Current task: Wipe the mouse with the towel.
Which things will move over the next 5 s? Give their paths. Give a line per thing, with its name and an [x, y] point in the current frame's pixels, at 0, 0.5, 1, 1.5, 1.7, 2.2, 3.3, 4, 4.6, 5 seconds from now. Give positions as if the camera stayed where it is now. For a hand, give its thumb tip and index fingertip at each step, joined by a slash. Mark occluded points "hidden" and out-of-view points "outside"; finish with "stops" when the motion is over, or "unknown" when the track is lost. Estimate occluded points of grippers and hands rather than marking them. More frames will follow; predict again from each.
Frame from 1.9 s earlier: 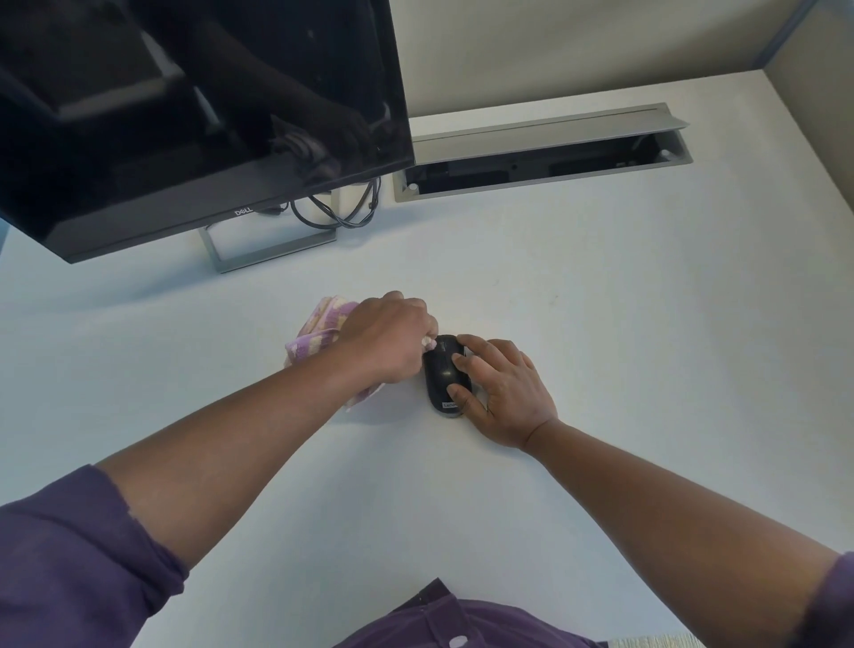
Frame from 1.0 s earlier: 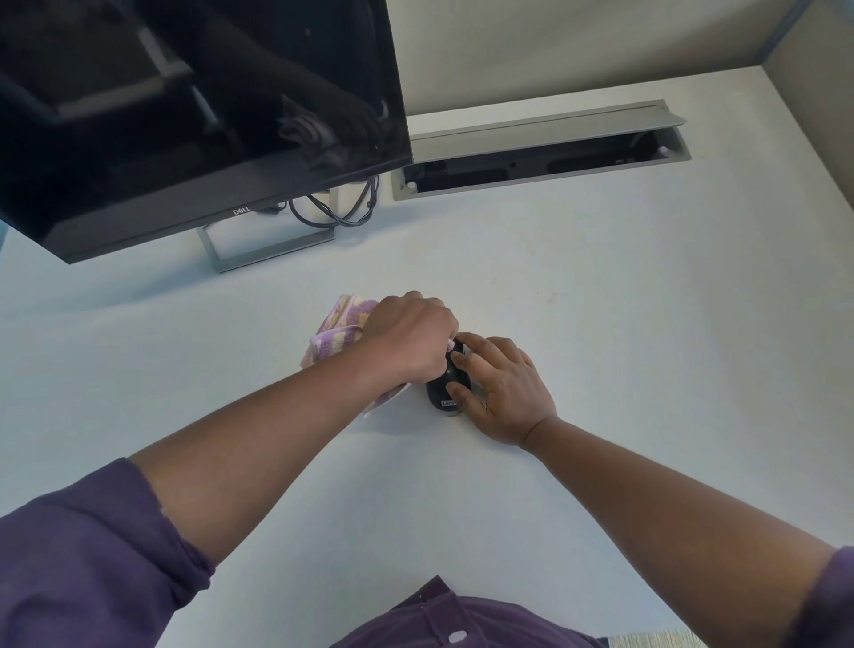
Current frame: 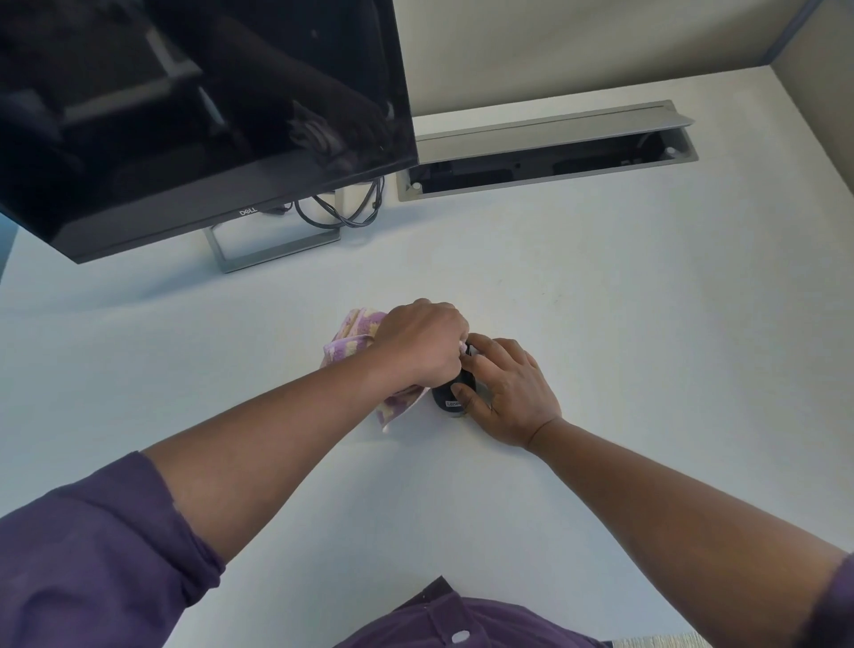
purple and yellow zigzag towel: [360, 341] [364, 330] [374, 364] [348, 333] [337, 327] [362, 313] [382, 381] [385, 410] [387, 442] [442, 439]
left hand: [453, 346]/[458, 345] [455, 332]/[465, 336] [439, 321]/[448, 324] [447, 343]/[457, 346] [435, 342]/[448, 345] [448, 330]/[460, 333] [442, 325]/[445, 327] [447, 358]/[450, 353] [452, 376]/[441, 376] [465, 345]/[454, 347]
right hand: [460, 383]/[460, 356] [461, 384]/[463, 360] [460, 384]/[466, 362] [460, 384]/[464, 362] [460, 384]/[465, 362] [460, 384]/[466, 363] [460, 384]/[466, 362] [460, 384]/[464, 363] [462, 386]/[463, 360] [451, 365]/[445, 366]

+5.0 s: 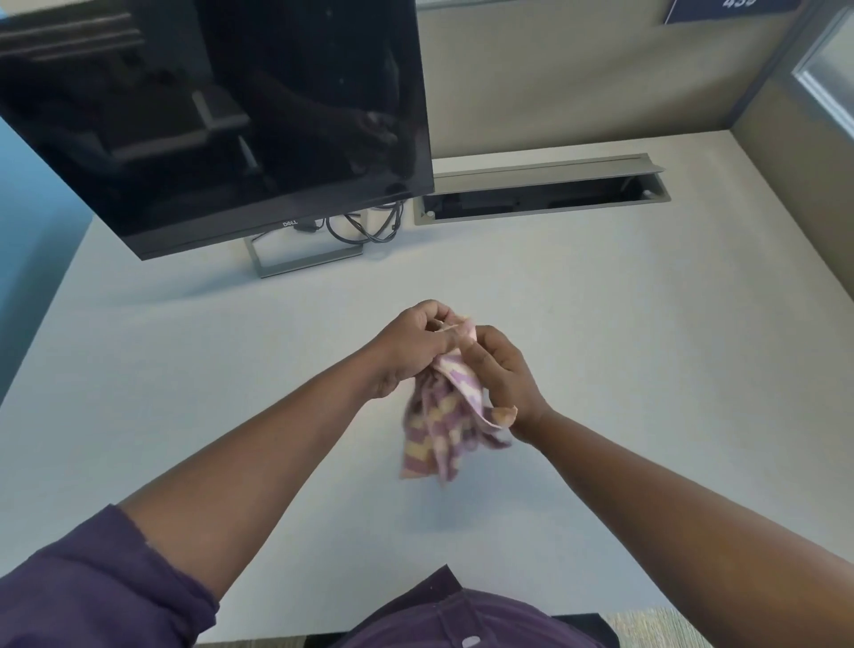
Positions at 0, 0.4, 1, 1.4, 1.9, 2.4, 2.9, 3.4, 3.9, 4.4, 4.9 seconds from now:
purple and yellow zigzag towel: [448, 408] [500, 404] [537, 394] [519, 376] [513, 377] [511, 379] [537, 383] [517, 389] [531, 392] [515, 388] [508, 374]
left hand: [471, 327]/[461, 330] [467, 326]/[462, 326] [461, 378]/[445, 334] [461, 379]/[444, 338] [462, 379]/[449, 341] [462, 380]/[448, 341] [464, 378]/[446, 337] [462, 383]/[450, 349] [463, 380]/[447, 340] stops
right hand: [459, 340]/[453, 348] [476, 375]/[483, 324] [494, 349]/[484, 345] [472, 336]/[467, 330] [478, 348]/[468, 352] [482, 348]/[470, 353] [505, 352]/[492, 359] [483, 357]/[460, 357] [508, 368]/[486, 364] [486, 361]/[471, 359] [466, 334]/[467, 337]

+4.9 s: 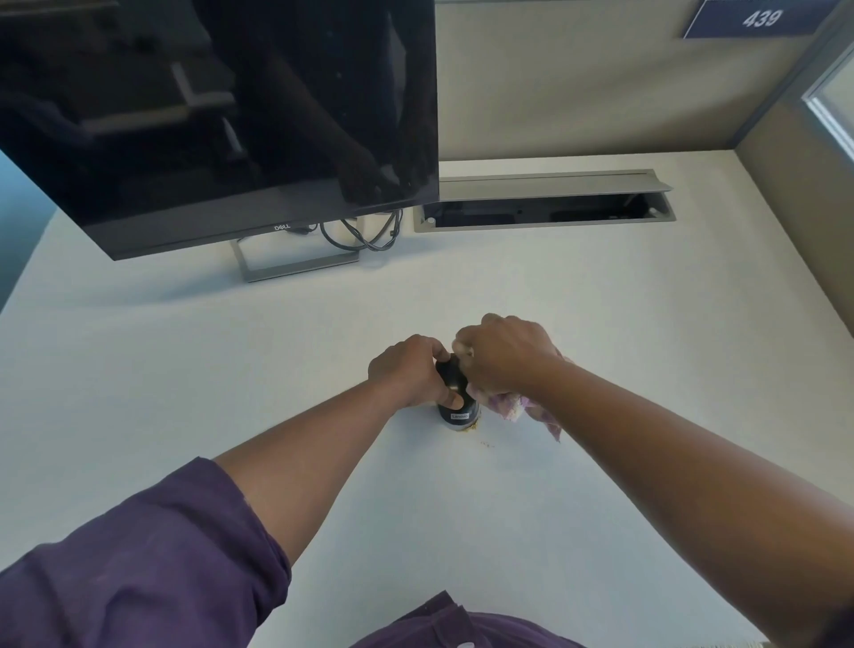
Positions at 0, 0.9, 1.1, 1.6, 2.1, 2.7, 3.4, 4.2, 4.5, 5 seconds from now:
purple and yellow zigzag towel: [512, 402] [513, 399] [507, 403] [515, 404] [509, 401] [509, 396] [530, 417] [522, 416] [536, 410] [530, 415]
right hand: [470, 357]/[470, 360] [466, 347]/[464, 364] [458, 355]/[446, 360] [456, 358]/[448, 364] [458, 359]/[449, 370] [467, 360]/[452, 369] [471, 377]/[462, 390] [464, 370]/[449, 370] [472, 364]/[458, 366] [469, 370]/[456, 373]

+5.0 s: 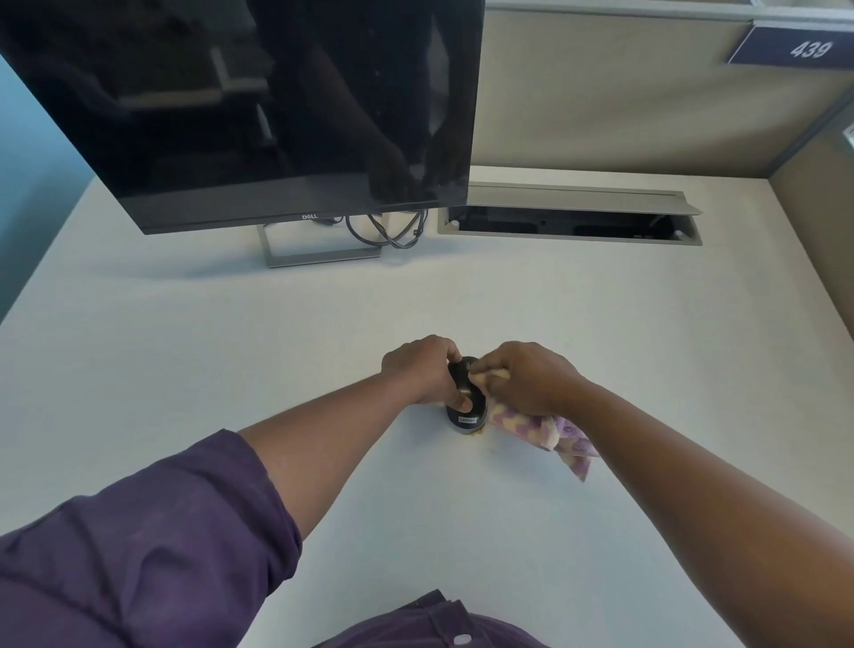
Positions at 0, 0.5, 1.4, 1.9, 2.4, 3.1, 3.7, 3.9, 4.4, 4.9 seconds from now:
purple and yellow zigzag towel: [538, 426] [549, 418] [528, 408] [541, 452] [531, 464] [520, 452] [510, 467] [536, 463] [537, 474] [515, 479]
left hand: [474, 412]/[461, 365] [474, 413]/[461, 365] [470, 409]/[457, 363] [473, 407]/[457, 358] [473, 405]/[456, 355] [469, 389]/[434, 362] [464, 389]/[428, 350] [469, 389]/[428, 346] [467, 388]/[424, 351] [468, 389]/[422, 351]
right hand: [481, 375]/[468, 377] [493, 368]/[480, 370] [494, 368]/[483, 371] [493, 397]/[484, 402] [481, 405]/[469, 403] [484, 391]/[478, 390] [473, 422]/[452, 425] [505, 417]/[489, 422] [499, 428]/[481, 428] [480, 429]/[466, 436]

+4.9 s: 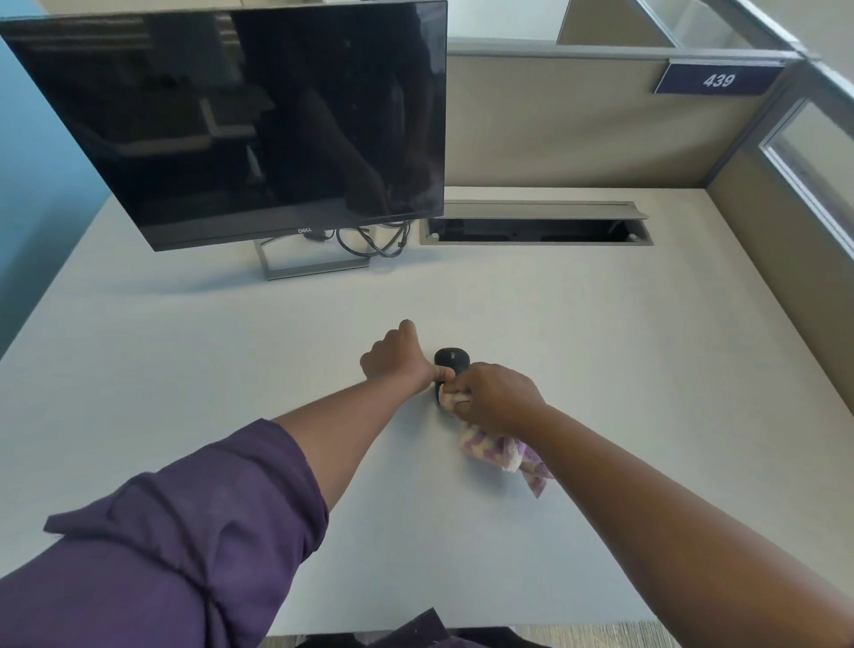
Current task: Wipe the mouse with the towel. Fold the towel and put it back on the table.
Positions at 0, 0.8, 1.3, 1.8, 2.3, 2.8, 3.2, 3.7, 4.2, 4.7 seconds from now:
purple and yellow zigzag towel: [499, 445] [487, 380] [474, 343] [471, 306] [477, 282] [528, 256] [514, 272] [545, 278] [538, 270] [523, 286]
left hand: [454, 372]/[411, 342] [495, 317]/[508, 360] [456, 306]/[487, 302] [473, 269]/[479, 262] [460, 264]/[466, 245] [495, 247]/[478, 254] [496, 262]/[510, 256] [545, 272]/[490, 250] [525, 277]/[522, 250] [512, 294]/[510, 264]
right hand: [466, 403]/[453, 411] [511, 310]/[500, 313] [508, 293]/[485, 295] [531, 271]/[518, 283] [541, 315]/[531, 300] [518, 305]/[533, 273] [556, 279]/[575, 250] [552, 281]/[556, 270] [555, 267]/[569, 239] [549, 289]/[564, 275]

